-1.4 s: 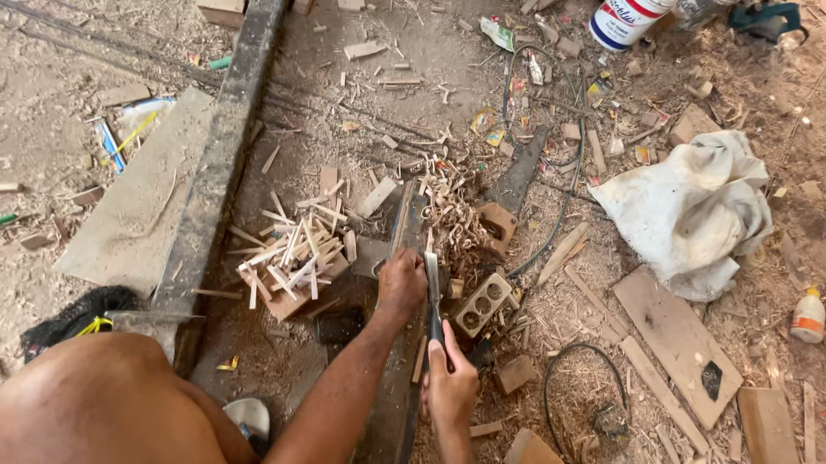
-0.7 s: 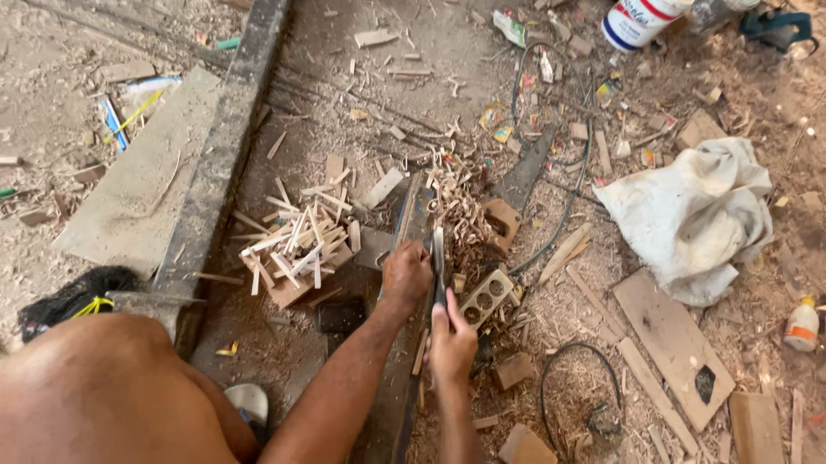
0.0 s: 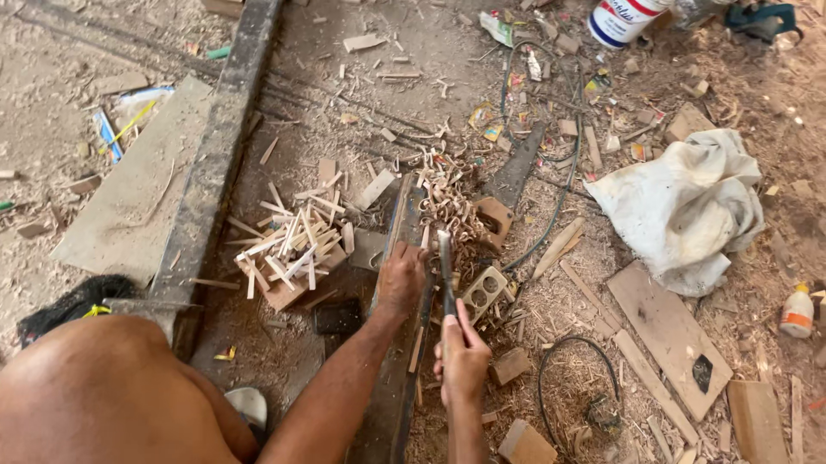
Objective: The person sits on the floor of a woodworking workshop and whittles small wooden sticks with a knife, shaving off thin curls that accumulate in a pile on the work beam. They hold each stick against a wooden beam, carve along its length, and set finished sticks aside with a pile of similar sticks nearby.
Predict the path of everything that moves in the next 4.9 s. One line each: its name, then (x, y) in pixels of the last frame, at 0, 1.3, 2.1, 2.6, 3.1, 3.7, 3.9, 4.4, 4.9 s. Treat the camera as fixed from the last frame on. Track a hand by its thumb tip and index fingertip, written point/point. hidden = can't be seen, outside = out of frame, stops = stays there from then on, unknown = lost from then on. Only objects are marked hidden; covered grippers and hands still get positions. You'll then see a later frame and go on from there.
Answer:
wood-handled chisel: (448, 289) (434, 300) (437, 277) (439, 290) (433, 312) (431, 295) (433, 280) (464, 282) (487, 275)
left hand: (423, 256)/(424, 256) (421, 260)/(421, 258) (418, 259)/(424, 248) (421, 255)/(420, 256) (419, 259)/(417, 259) (419, 259)/(417, 260) (419, 259)/(416, 261) (409, 245)/(408, 240) (334, 249)/(321, 247)
right hand: (448, 323)/(455, 303) (435, 324)/(445, 305) (442, 308)/(449, 293) (433, 324)/(446, 304) (433, 332)/(443, 312) (429, 317)/(441, 297) (431, 313)/(440, 295) (470, 302)/(469, 284) (487, 299)/(492, 280)

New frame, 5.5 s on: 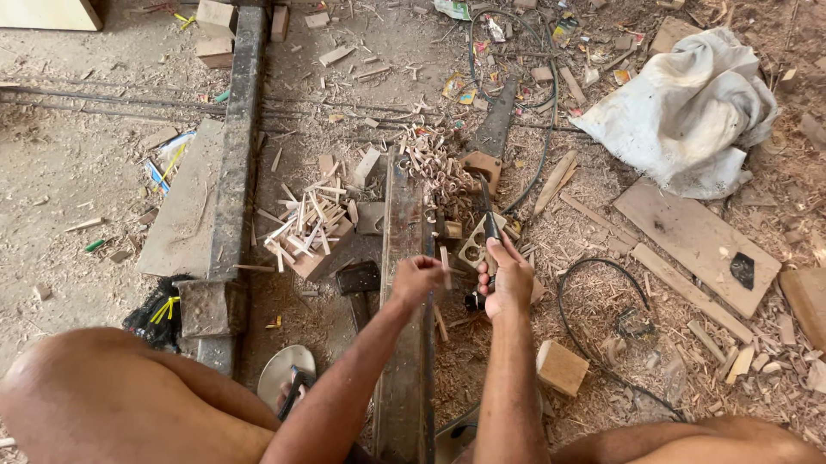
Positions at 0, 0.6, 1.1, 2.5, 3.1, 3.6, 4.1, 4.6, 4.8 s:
wood-handled chisel: (490, 224) (470, 233) (444, 240) (435, 264) (435, 245) (438, 256) (435, 231) (451, 241) (446, 247)
small wooden stick: (445, 267) (416, 235) (419, 198) (417, 196) (419, 190) (418, 195) stops
left hand: (443, 269)/(444, 267) (418, 240)/(415, 235) (424, 216)/(421, 214) (417, 223)/(417, 226) (418, 225)/(421, 227) (418, 222)/(422, 222) (418, 217)/(418, 218) (424, 214)/(423, 212) (426, 218)/(422, 219)
right hand: (490, 242)/(496, 229) (467, 250)/(479, 235) (445, 264)/(456, 246) (437, 290)/(449, 270) (437, 269)/(446, 249) (438, 265)/(448, 245) (440, 253)/(449, 235) (455, 259)/(461, 242) (446, 270)/(456, 252)

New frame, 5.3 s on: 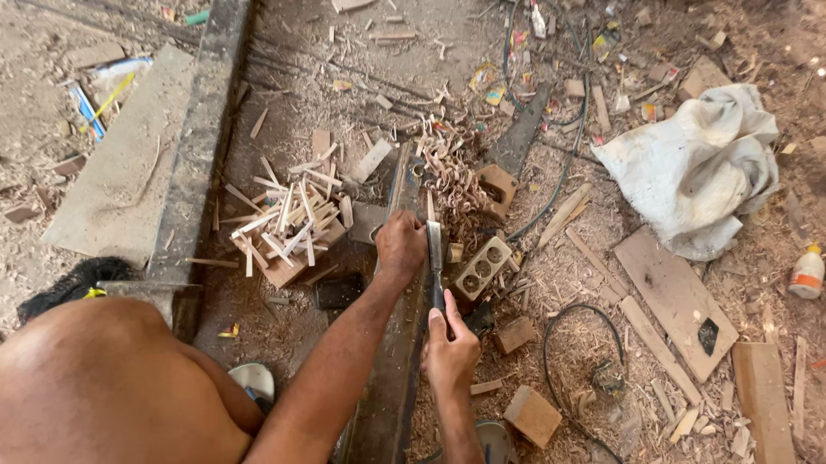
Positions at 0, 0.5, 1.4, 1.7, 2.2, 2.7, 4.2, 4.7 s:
wood-handled chisel: (438, 286) (437, 286) (439, 283) (439, 278) (447, 252) (443, 257) stops
right hand: (434, 319)/(447, 296) (438, 310)/(449, 289) (440, 294)/(450, 272) (440, 292)/(450, 271) (454, 277)/(455, 261) (440, 283)/(452, 263) stops

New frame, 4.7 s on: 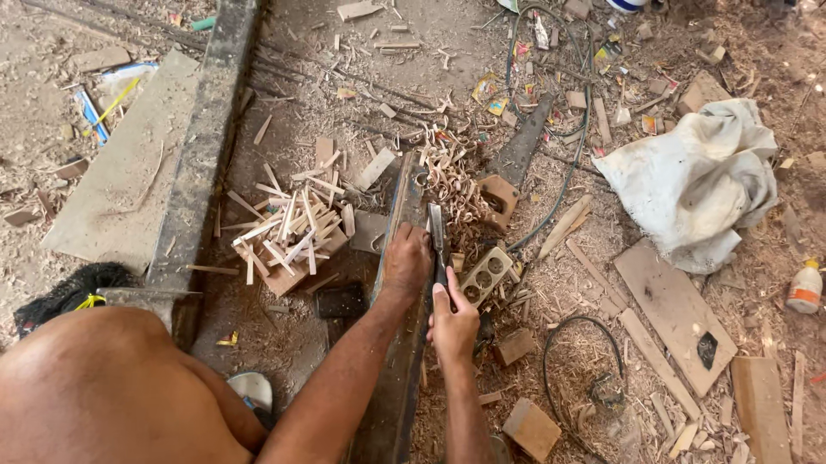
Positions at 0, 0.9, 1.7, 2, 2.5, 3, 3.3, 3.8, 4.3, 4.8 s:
wood-handled chisel: (440, 266) (438, 277) (439, 261) (437, 264) (446, 261) (556, 266) (678, 260) (632, 288) (561, 273) (475, 273)
small wooden stick: (429, 223) (429, 215) (427, 222) (426, 225) (389, 213) (279, 232) hidden hidden hidden hidden
small wooden stick: (423, 374) (423, 374) (423, 374) (423, 374) (423, 374) (423, 374) (440, 365) (468, 351) (421, 241) (425, 218)
left hand: (420, 240)/(423, 236) (420, 237)/(421, 234) (421, 237)/(421, 237) (420, 240)/(420, 231) (379, 228)/(381, 225) (284, 230)/(274, 222) (426, 332)/(426, 332) (463, 348)/(463, 343) (404, 235)/(401, 227) (420, 234)/(420, 237)
right hand: (439, 293)/(450, 273) (437, 291)/(446, 271) (439, 289)/(447, 270) (437, 291)/(445, 273) (463, 286)/(455, 261) (554, 297)/(556, 263) (687, 317)/(694, 253) (631, 329)/(641, 287) (558, 307)/(563, 274) (468, 302)/(484, 278)

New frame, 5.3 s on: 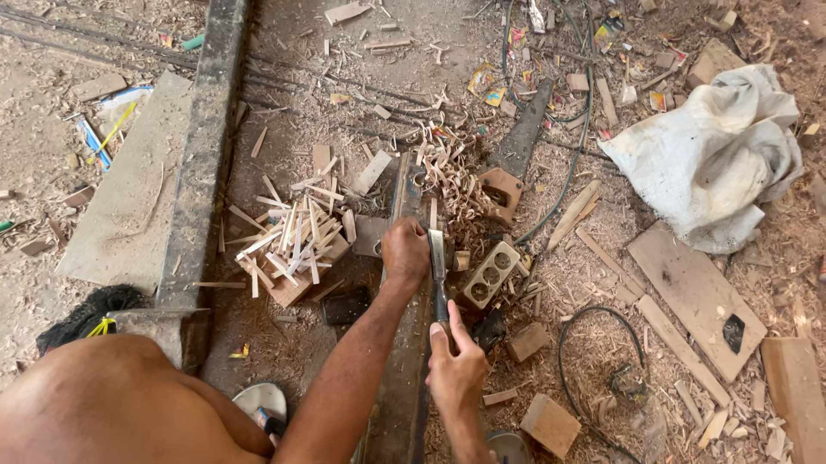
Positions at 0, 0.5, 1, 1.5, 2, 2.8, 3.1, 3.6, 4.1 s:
wood-handled chisel: (440, 299) (438, 298) (442, 272) (440, 263) (456, 274) (440, 292) (438, 290) (440, 261) (441, 283)
right hand: (437, 329)/(454, 306) (435, 320)/(451, 295) (438, 299)/(450, 274) (439, 292)/(451, 271) (459, 298)/(467, 276) (438, 322)/(450, 296) (438, 313)/(451, 290) (440, 297)/(452, 275) (438, 298)/(449, 275)

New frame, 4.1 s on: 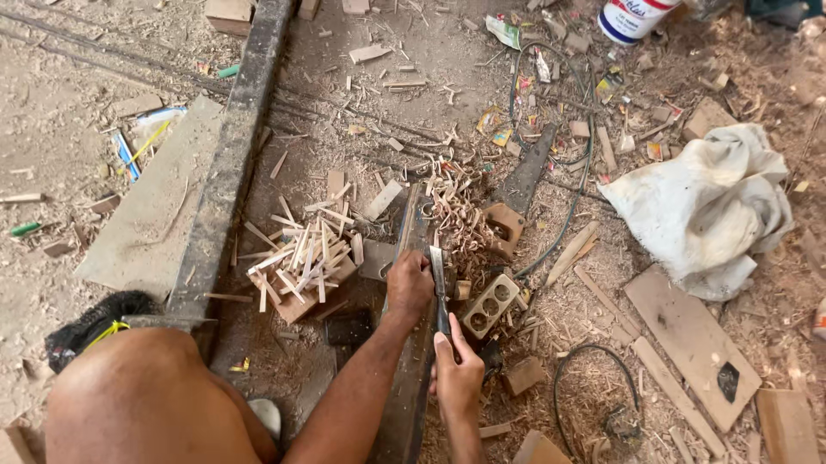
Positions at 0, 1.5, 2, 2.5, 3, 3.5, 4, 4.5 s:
wood-handled chisel: (441, 312) (444, 309) (446, 299) (454, 307) (444, 314) (442, 299) (441, 287) (568, 248)
left hand: (427, 265)/(427, 266) (431, 262)/(428, 261) (433, 262)/(431, 260) (430, 258)/(433, 253) (432, 261)/(432, 258) (430, 260)/(430, 259) (429, 259)/(429, 254) (416, 247)/(416, 245)
right hand: (438, 326)/(450, 305) (443, 328)/(455, 304) (443, 321)/(453, 301) (453, 330)/(464, 309) (444, 339)/(455, 318) (441, 325)/(451, 305) (441, 315)/(451, 296) (582, 282)/(594, 251)

